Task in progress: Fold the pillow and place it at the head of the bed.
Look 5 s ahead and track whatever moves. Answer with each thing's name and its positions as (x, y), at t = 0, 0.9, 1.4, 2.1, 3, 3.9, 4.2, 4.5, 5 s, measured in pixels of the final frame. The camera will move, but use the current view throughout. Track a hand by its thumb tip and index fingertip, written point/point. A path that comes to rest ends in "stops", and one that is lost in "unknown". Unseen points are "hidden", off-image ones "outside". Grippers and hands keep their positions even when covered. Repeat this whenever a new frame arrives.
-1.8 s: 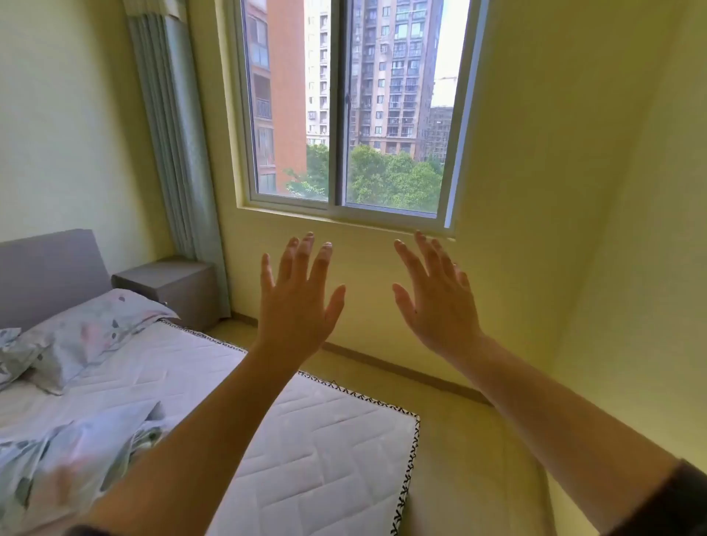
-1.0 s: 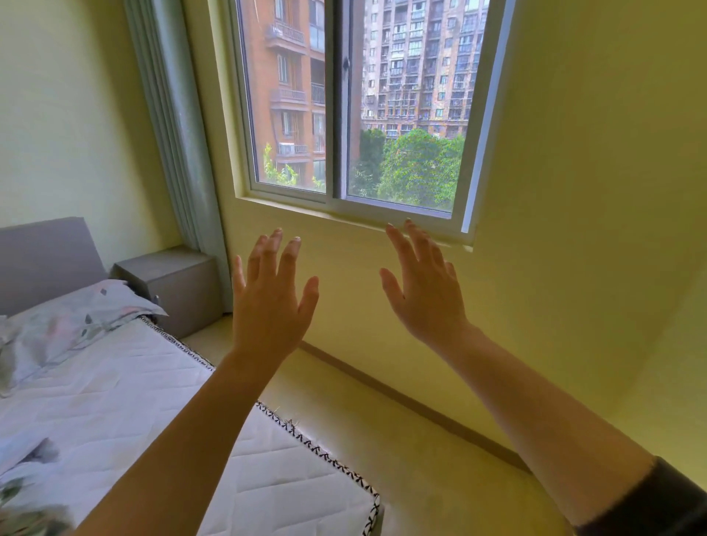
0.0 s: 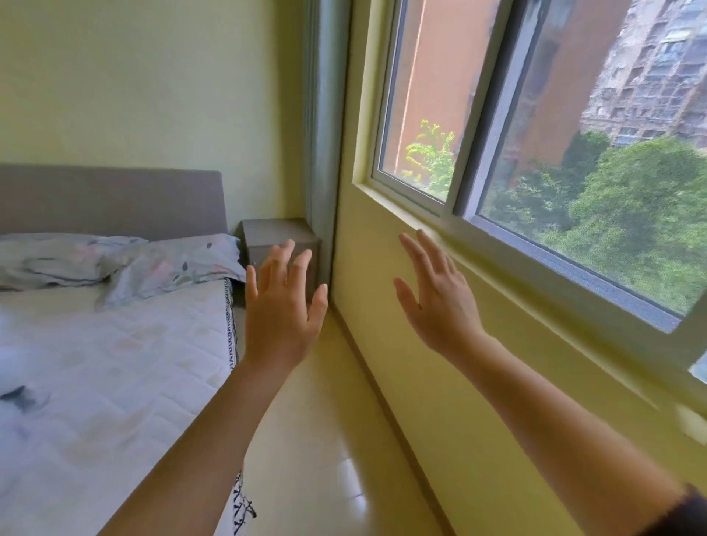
floral pillow: (177, 265) (177, 265) (177, 265) (177, 265) (179, 254) (77, 208) (77, 208) (64, 227) (20, 237)
floral pillow: (61, 260) (61, 260) (61, 260) (61, 260) (61, 260) (61, 260) (61, 260) (110, 251) (59, 263)
left hand: (321, 281)/(306, 254) (225, 204)/(209, 198) (217, 196)/(205, 191) (171, 213)/(163, 217) (166, 250)/(165, 255) (127, 227)/(117, 225) (123, 242)/(94, 238) (115, 268)/(90, 253) (49, 273)/(36, 258)
right hand: (397, 278)/(404, 234) (266, 195)/(260, 176) (248, 182)/(243, 170) (187, 204)/(179, 199) (173, 239)/(166, 238) (126, 218)/(118, 213) (127, 232)/(117, 223) (114, 254)/(95, 238) (62, 261)/(43, 247)

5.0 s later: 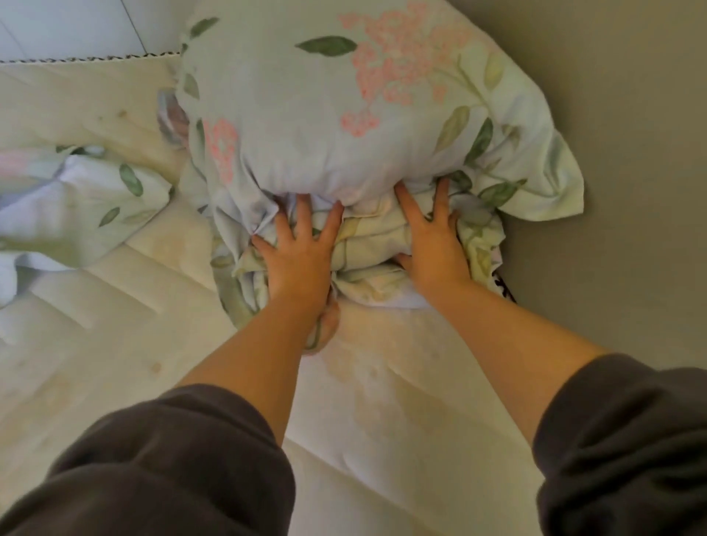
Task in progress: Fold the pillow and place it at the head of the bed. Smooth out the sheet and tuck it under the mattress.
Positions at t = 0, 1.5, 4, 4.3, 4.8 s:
floral pillow: (359, 99) (324, 81) stops
floral pillow: (370, 254) (341, 219) stops
floral bed sheet: (66, 210) outside outside outside outside
left hand: (324, 254)/(338, 197) outside unknown
right hand: (395, 249)/(401, 179) (226, 342)/(221, 281) unknown

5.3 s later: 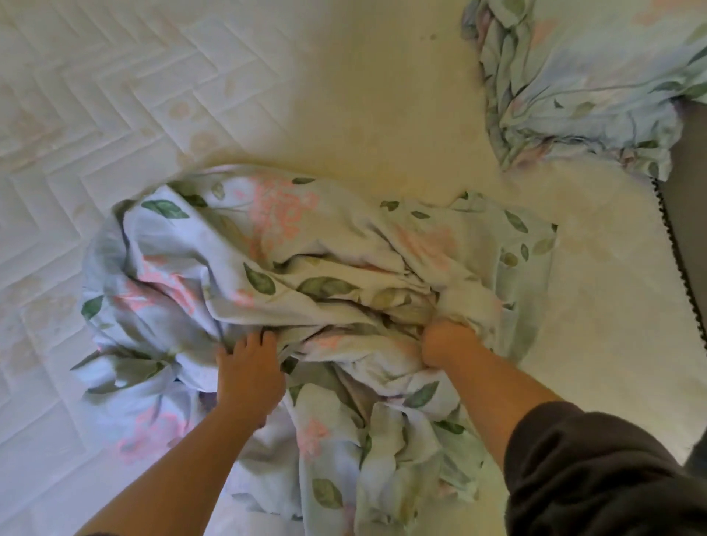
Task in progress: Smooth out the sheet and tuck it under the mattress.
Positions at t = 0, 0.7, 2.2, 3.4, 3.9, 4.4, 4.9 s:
floral bed sheet: (320, 326) (328, 333) (392, 367) (485, 395) (494, 378) (522, 396) (519, 398)
left hand: (278, 368)/(270, 346) (343, 415)/(336, 404) (519, 465)/(500, 474) (571, 332)/(553, 334) (559, 396)/(558, 363) (546, 306)/(542, 314) (522, 325)/(531, 327)
right hand: (427, 346)/(433, 341) (483, 373)/(491, 359) (587, 412)/(580, 406) (662, 425)/(663, 411) outside outside outside

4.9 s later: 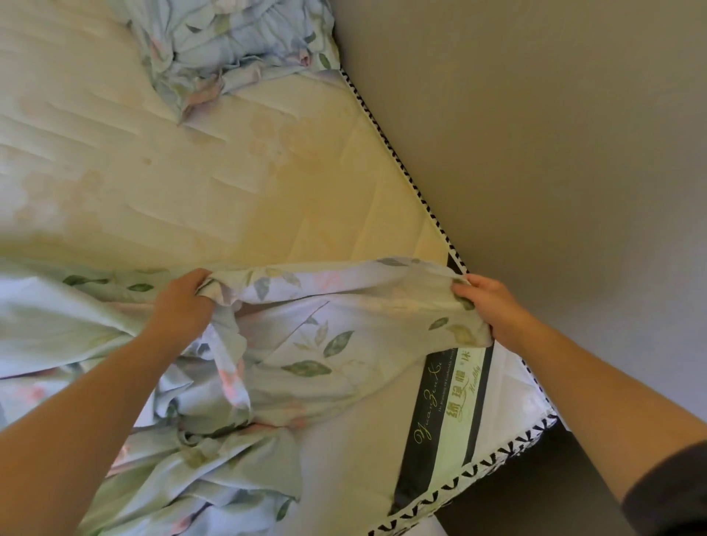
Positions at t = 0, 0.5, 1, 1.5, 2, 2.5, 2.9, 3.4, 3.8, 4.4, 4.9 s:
floral bed sheet: (204, 376) (71, 396) outside (10, 408) (47, 408) (56, 405) (78, 383) (62, 414) hidden hidden hidden
left hand: (207, 291)/(219, 287) (237, 309)/(240, 325) (235, 325)/(248, 323) (244, 260)/(254, 254) (232, 364)/(236, 330) (218, 370)/(227, 371) (266, 317)/(289, 279) (223, 250)/(223, 247) unknown
right hand: (450, 285)/(443, 288) (356, 229)/(345, 215) (290, 357)/(283, 344) (293, 311)/(281, 324) (342, 351)/(341, 364) (333, 356)/(330, 359) (347, 333)/(341, 344) (329, 309)/(326, 316) unknown

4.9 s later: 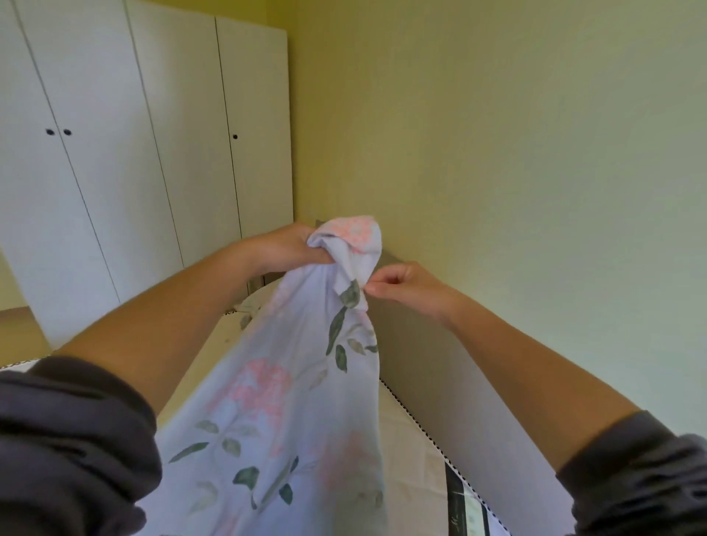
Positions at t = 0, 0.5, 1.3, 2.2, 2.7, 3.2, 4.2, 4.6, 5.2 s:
floral bed sheet: (287, 398) (278, 395) (239, 388) (267, 415) (281, 407) (264, 395) (297, 413) (259, 413) (233, 412)
left hand: (340, 256)/(341, 259) (306, 253)/(304, 259) (233, 204)/(234, 215) (218, 213)/(231, 226) (316, 242)/(313, 254) (252, 201)/(258, 211) (368, 261)/(366, 265) (303, 243)/(314, 243) (164, 236)/(164, 248)
right hand: (366, 287)/(367, 292) (320, 324)/(328, 324) (260, 325)/(266, 312) (373, 286)/(367, 288) (388, 322)/(394, 324) (358, 379)/(345, 371) (370, 212)/(374, 229) (334, 313)/(329, 307) (388, 409)/(396, 400)

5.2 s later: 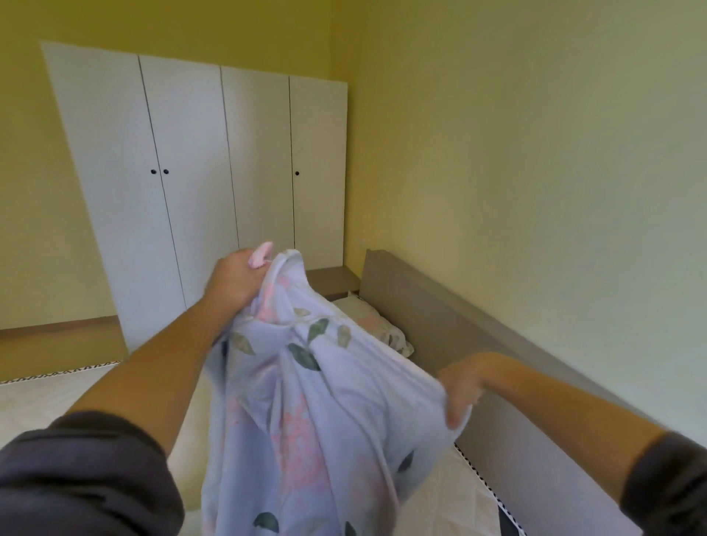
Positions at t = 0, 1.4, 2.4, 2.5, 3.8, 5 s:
floral bed sheet: (315, 409) (323, 399) (500, 459) (511, 480) (360, 535) outside
left hand: (270, 258)/(267, 267) (259, 259)/(255, 273) (467, 334)/(460, 340) (488, 359)/(473, 353) outside/(325, 528) outside
right hand: (451, 424)/(457, 416) (469, 384)/(478, 383) (680, 513)/(683, 518) outside outside outside

